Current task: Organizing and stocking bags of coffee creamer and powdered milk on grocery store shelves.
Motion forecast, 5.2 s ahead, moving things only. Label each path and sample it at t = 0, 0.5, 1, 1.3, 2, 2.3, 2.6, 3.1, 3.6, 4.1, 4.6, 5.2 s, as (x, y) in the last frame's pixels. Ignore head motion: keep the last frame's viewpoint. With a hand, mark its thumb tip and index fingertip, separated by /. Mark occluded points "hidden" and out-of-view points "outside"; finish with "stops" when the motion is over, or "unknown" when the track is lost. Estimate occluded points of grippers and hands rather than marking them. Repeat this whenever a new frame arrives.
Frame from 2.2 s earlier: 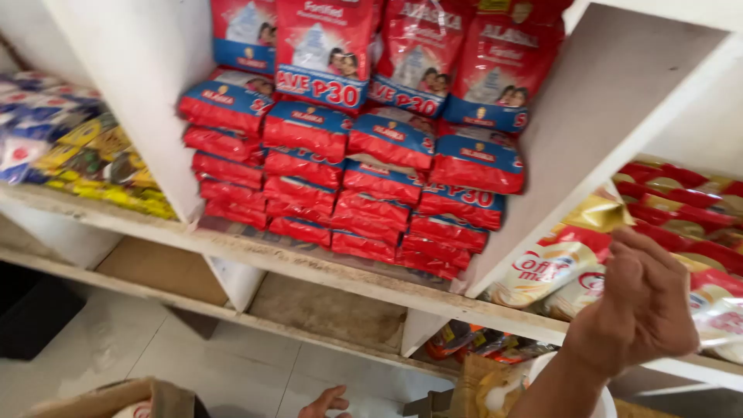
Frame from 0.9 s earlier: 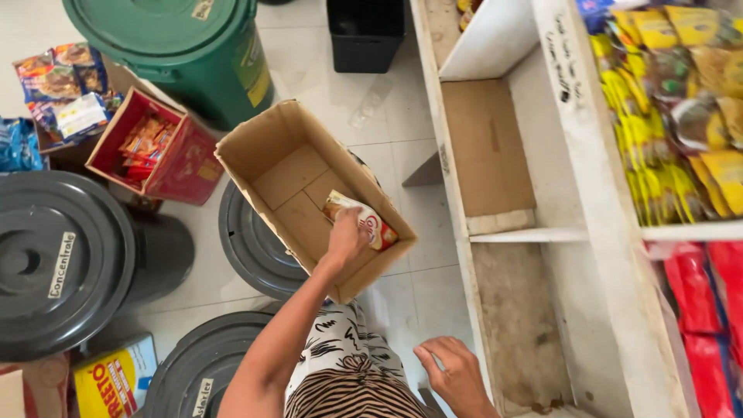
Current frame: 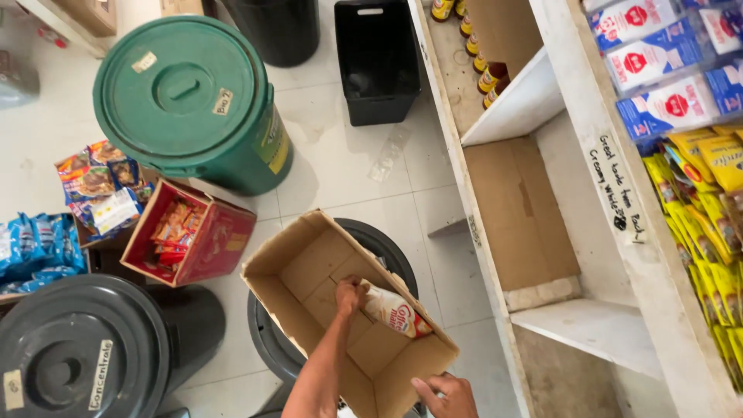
Coffee mate creamer pouch: (392, 311) (394, 300) (409, 279) (427, 290) (479, 343) (482, 377) (500, 368) (494, 370) (493, 370) (512, 378) (520, 415) outside
left hand: (367, 286)/(362, 283) (367, 275)/(368, 270) (373, 264)/(368, 265) (399, 276)/(398, 276) outside outside (499, 414)/(499, 381) (494, 397)/(511, 374) (493, 377)/(507, 365) (494, 370)/(510, 361) (520, 405)/(531, 405) outside
right hand: (416, 382)/(424, 387) (419, 364)/(430, 380) (440, 337)/(466, 311) (453, 331)/(456, 314) (453, 353)/(440, 342) (464, 369)/(438, 347) (464, 376)/(460, 349) (474, 374)/(478, 349) (465, 386)/(471, 358) outside/(610, 412) outside outside

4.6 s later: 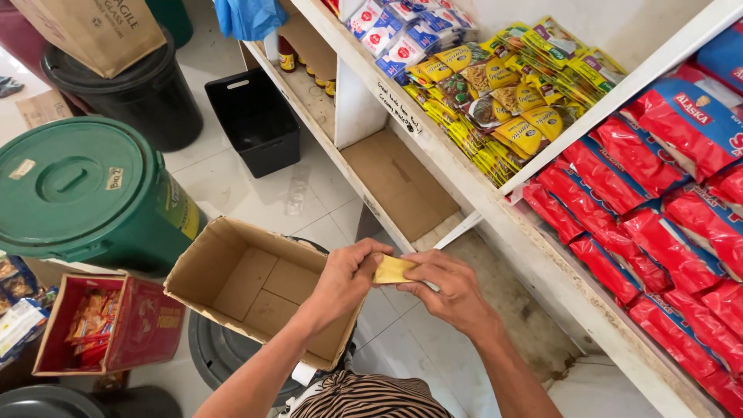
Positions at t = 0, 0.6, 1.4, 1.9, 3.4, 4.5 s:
Coffee mate creamer pouch: (394, 272) (397, 284) (398, 286) (401, 283) (389, 300) (386, 277)
left hand: (378, 255)/(389, 254) (383, 289)/(387, 268) (401, 281)/(394, 283) (405, 282)/(399, 285) (380, 278)/(382, 280) (342, 272)/(339, 244)
right hand: (403, 288)/(408, 275) (408, 286)/(411, 276) (403, 295)/(401, 272) (406, 299)/(406, 280) (400, 300)/(401, 294) (403, 285)/(407, 279)

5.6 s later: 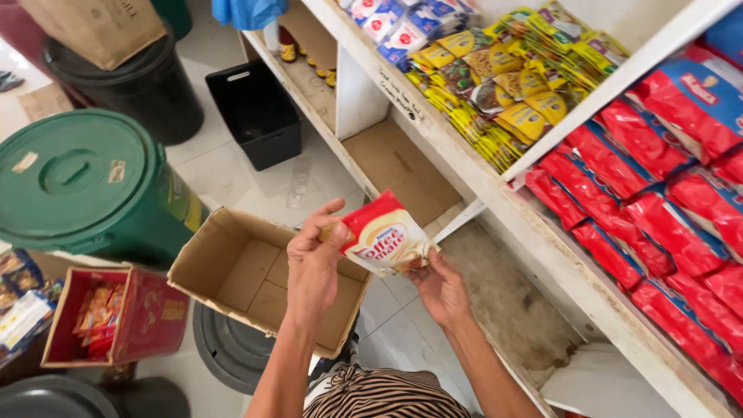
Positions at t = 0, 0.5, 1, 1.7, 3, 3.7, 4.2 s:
Coffee mate creamer pouch: (382, 238) (426, 244) (430, 243) (531, 239) (619, 198) (627, 194) (626, 195)
left hand: (339, 226)/(343, 226) (406, 231)/(409, 227) (426, 230)/(428, 224) (547, 207)/(548, 201) (622, 166)/(626, 156) (614, 172)/(593, 171) (605, 180)/(596, 176)
right hand: (435, 251)/(422, 247) (444, 267)/(428, 258) (438, 258)/(419, 251) (567, 230)/(568, 221) (683, 192)/(685, 185) (667, 201)/(670, 190) (669, 200)/(667, 192)

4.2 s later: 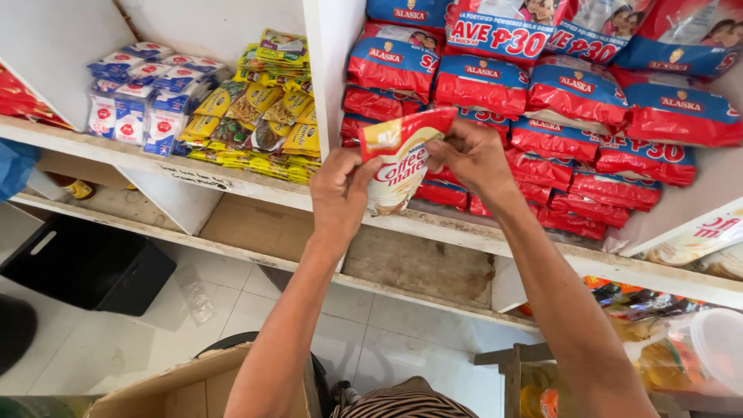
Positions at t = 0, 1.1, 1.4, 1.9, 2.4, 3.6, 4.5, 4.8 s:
Coffee mate creamer pouch: (401, 160) (387, 162) (392, 162) (393, 169) (395, 172) (364, 193) (409, 244) (417, 222)
left hand: (377, 161)/(369, 162) (347, 159)/(346, 162) (357, 162)/(356, 164) (351, 167)/(350, 166) (366, 171)/(364, 170) (418, 225)/(408, 201) (477, 268)/(470, 244) (484, 257)/(473, 230)
right hand: (429, 145)/(425, 139) (447, 159)/(441, 158) (430, 160)/(426, 160) (428, 163)/(427, 166) (428, 170)/(425, 171) (465, 233)/(472, 222) (508, 263)/(506, 257) (516, 280)/(514, 261)

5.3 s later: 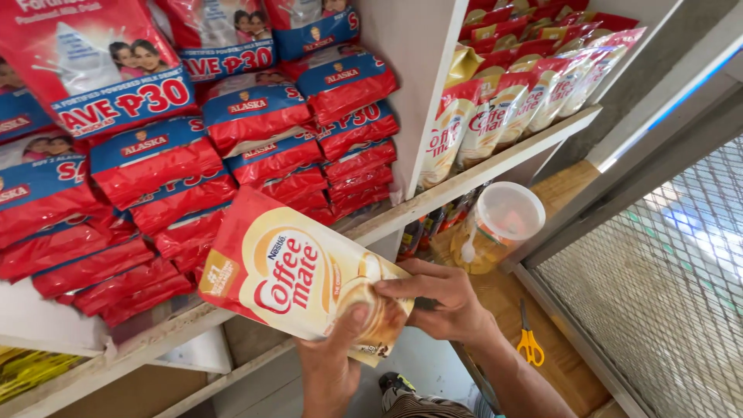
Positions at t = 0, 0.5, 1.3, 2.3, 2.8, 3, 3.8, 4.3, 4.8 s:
Coffee mate creamer pouch: (306, 276) (340, 273) (313, 276) (249, 314) (226, 345) (238, 344) outside outside outside
left hand: (362, 312)/(339, 279) (376, 290)/(361, 262) (342, 288)/(332, 266) (294, 322)/(275, 299) (291, 328)/(276, 316) (298, 337)/(282, 322) outside outside outside
right hand: (391, 314)/(381, 286) (423, 288)/(407, 272) (381, 299)/(371, 262) (339, 297)/(326, 269) (320, 296)/(312, 293) (325, 289)/(324, 291) (292, 344)/(288, 340) (298, 348)/(299, 344) (306, 366)/(295, 360)

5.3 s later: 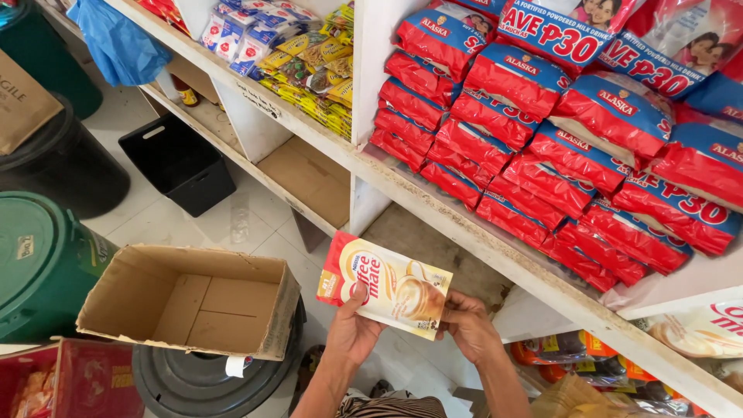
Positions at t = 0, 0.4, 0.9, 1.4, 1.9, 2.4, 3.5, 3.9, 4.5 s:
Coffee mate creamer pouch: (384, 284) (377, 280) (380, 284) (361, 282) (377, 287) (387, 306) (376, 307) (380, 298) (379, 288)
left hand: (358, 284)/(375, 275) (368, 290)/(364, 272) (385, 303)/(370, 280) (371, 300)/(360, 277) (391, 310)/(387, 289) (354, 294)/(363, 302) (366, 300)/(351, 291) (350, 276)/(350, 282) (357, 291)/(314, 255)
right hand: (437, 308)/(430, 302) (435, 305)/(439, 292) (433, 301)/(435, 292) (422, 300)/(421, 299) (432, 293)/(429, 297) (437, 295)/(438, 301) (418, 283)/(415, 290) (430, 276)/(418, 275) (429, 268)/(419, 272)

